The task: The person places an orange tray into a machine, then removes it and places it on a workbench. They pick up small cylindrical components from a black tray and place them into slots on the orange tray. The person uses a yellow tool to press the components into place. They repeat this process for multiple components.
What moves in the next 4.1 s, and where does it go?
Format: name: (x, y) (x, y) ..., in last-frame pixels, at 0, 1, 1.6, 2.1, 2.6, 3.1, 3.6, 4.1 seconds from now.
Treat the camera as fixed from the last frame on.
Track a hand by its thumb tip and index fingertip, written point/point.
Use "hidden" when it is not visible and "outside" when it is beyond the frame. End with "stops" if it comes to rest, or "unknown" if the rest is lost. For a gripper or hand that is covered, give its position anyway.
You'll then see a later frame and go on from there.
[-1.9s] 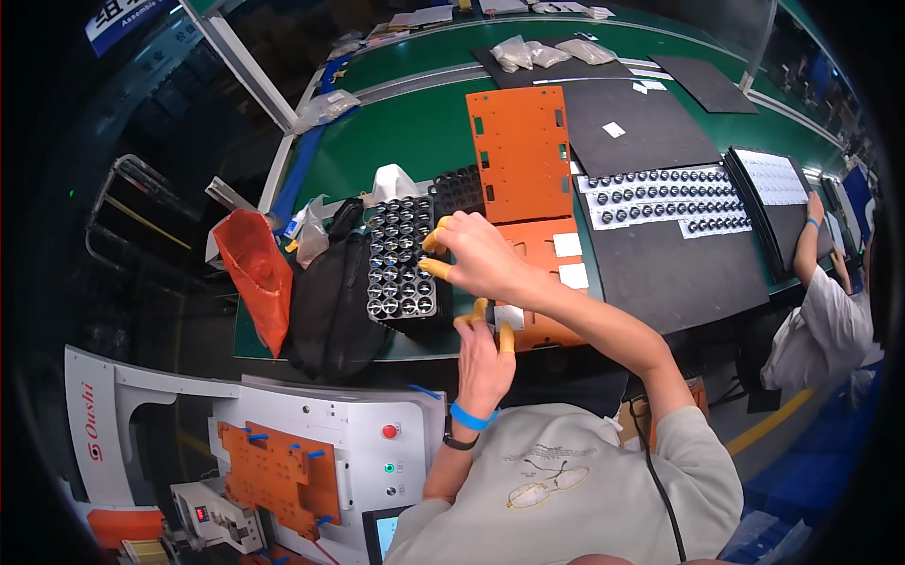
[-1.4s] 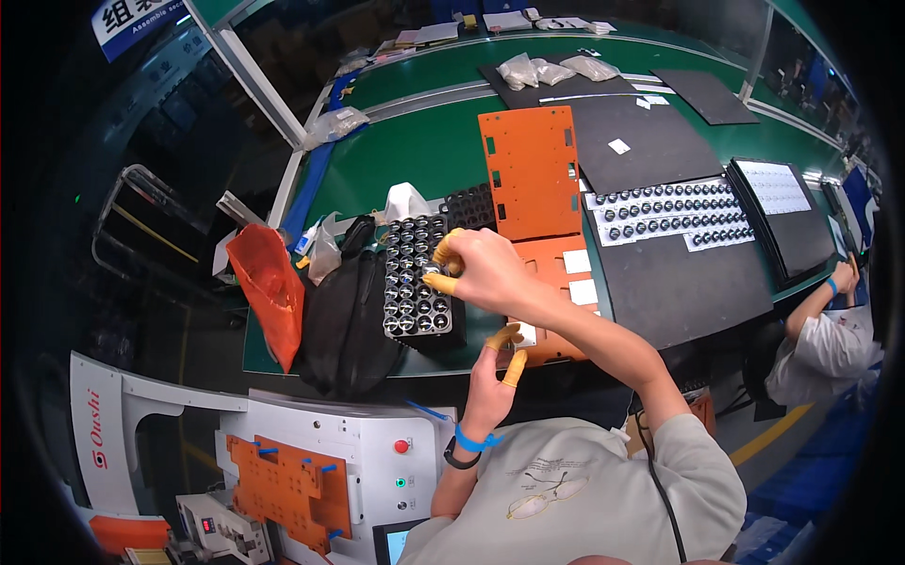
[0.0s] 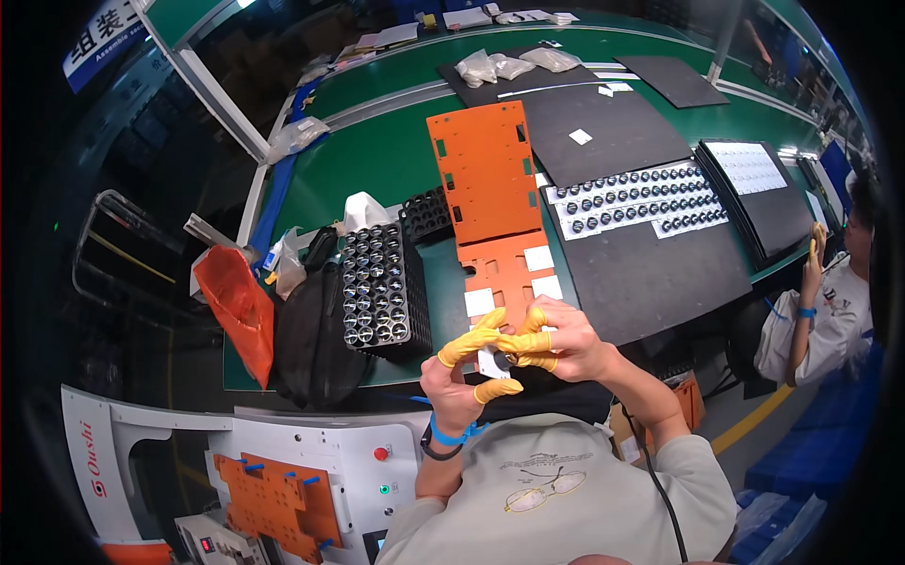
small black cylindrical reflector: (505, 360) (512, 314) (527, 300) (526, 315) hidden hidden hidden hidden
small white square plate: (491, 363) (499, 324) (513, 322) (522, 320) (472, 269) (465, 268) (472, 270) (476, 267)
left hand: (520, 390)/(488, 327) (532, 323)/(501, 293) (575, 346)/(561, 310) (530, 325)/(520, 306) (466, 268)/(455, 277) (456, 270)/(448, 272) (459, 278)/(454, 276) (465, 273)/(458, 277)
right hand: (518, 366)/(504, 346) (515, 325)/(518, 294) (526, 316)/(535, 293) (534, 325)/(526, 297) (538, 315)/(545, 269) (544, 318)/(548, 272) (524, 298)/(527, 253) (507, 170)/(537, 135)

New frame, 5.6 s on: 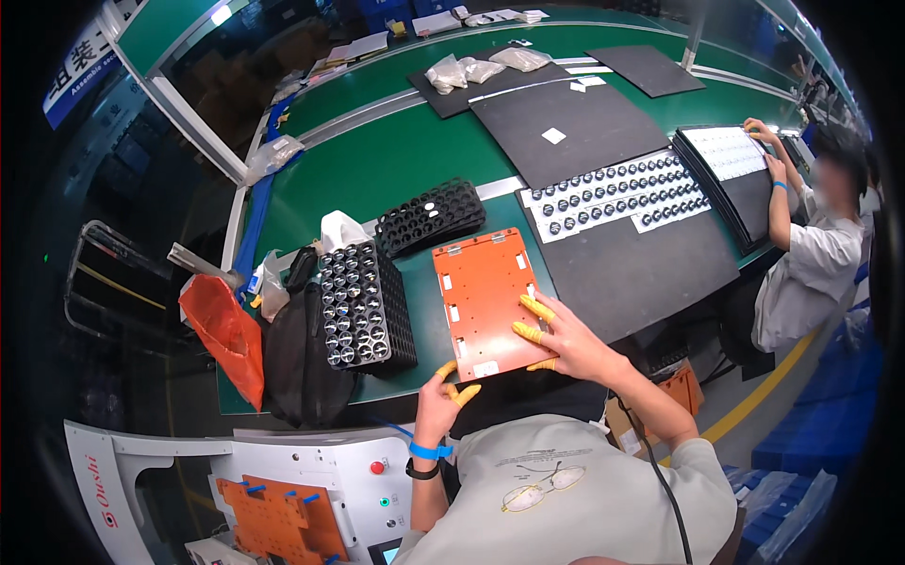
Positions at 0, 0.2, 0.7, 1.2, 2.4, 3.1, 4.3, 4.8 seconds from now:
orange hinged fixture tray: (492, 304) (491, 304) (493, 304) (503, 304) (254, 533) (250, 525) stops
left hand: (479, 389)/(458, 364) (482, 387)/(462, 363) (483, 376)/(469, 359) (496, 373)/(476, 358) (299, 558)/(303, 562) (319, 552)/(317, 564) outside outside
right hand: (540, 358)/(517, 327) (532, 366)/(516, 333) (523, 317)/(539, 270) (551, 292)/(540, 271) (248, 502)/(251, 502) (410, 510)/(376, 512) (421, 502)/(390, 497) (421, 495)/(395, 490)

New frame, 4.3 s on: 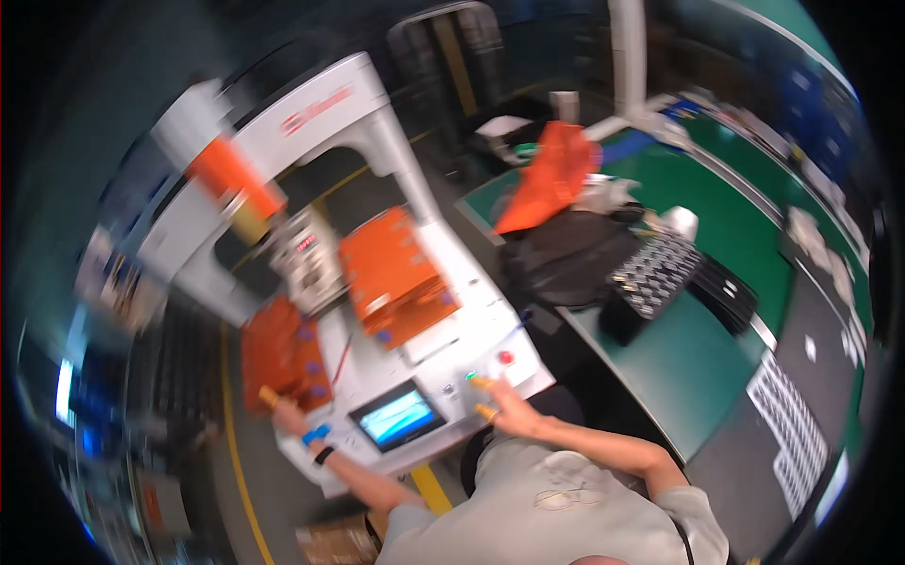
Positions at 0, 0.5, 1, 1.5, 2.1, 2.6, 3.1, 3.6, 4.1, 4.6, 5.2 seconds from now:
orange hinged fixture tray: (274, 353) (271, 339) (266, 316) (260, 277) (643, 355) (683, 391) (684, 385) stops
left hand: (287, 382)/(289, 388) (328, 286)/(323, 286) (326, 270)/(325, 263) (332, 279)/(335, 262) (512, 298)/(544, 284) (619, 360)/(638, 356) (623, 376)/(625, 365) (631, 387)/(633, 361) (626, 400)/(628, 371) stops
right hand: (478, 409)/(472, 380) (513, 405)/(506, 380) (518, 384)/(512, 372) (528, 382)/(519, 373) (578, 453)/(619, 399) (672, 425)/(670, 413) (705, 401)/(687, 397) (755, 436)/(757, 441) (760, 441)/(769, 439) (754, 437)/(761, 437) (755, 435)/(764, 431)

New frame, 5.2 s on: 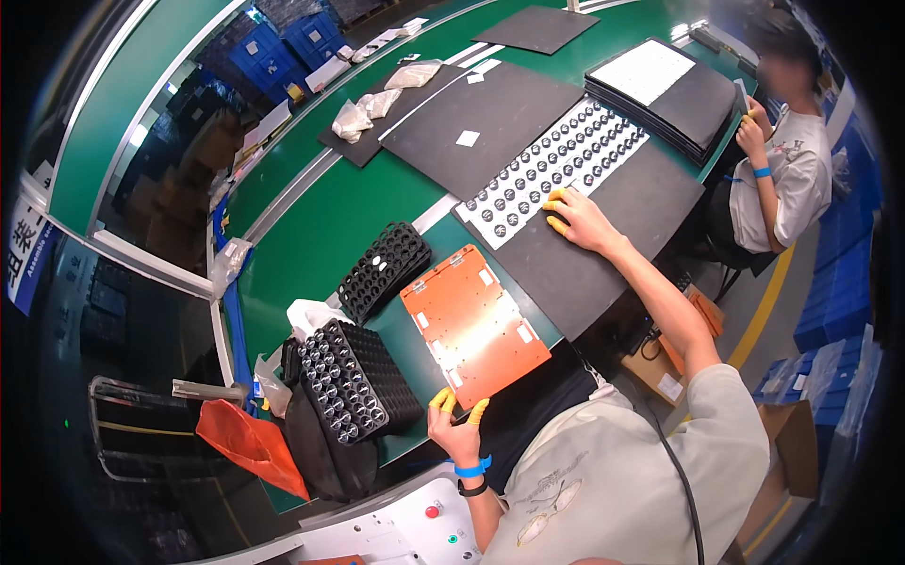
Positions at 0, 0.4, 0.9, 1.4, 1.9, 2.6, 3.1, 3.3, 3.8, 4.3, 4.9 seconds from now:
right hand: (552, 220)/(550, 209) (541, 237)/(538, 226) (541, 236)/(533, 223) (540, 238)/(533, 223) (541, 239)/(534, 224) (532, 250)/(524, 234) (528, 256)/(518, 240) (521, 263)/(511, 246) (520, 260)/(512, 243) (518, 388)/(486, 351) (506, 341)/(465, 331)

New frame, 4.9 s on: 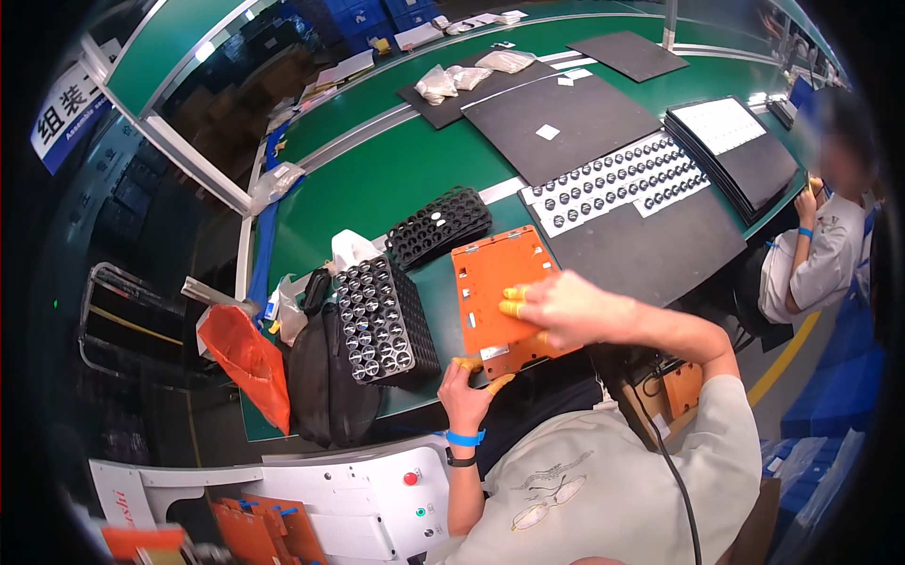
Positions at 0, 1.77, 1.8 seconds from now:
right hand: (544, 322)/(510, 301) (548, 266)/(554, 268) (547, 265)/(554, 268)

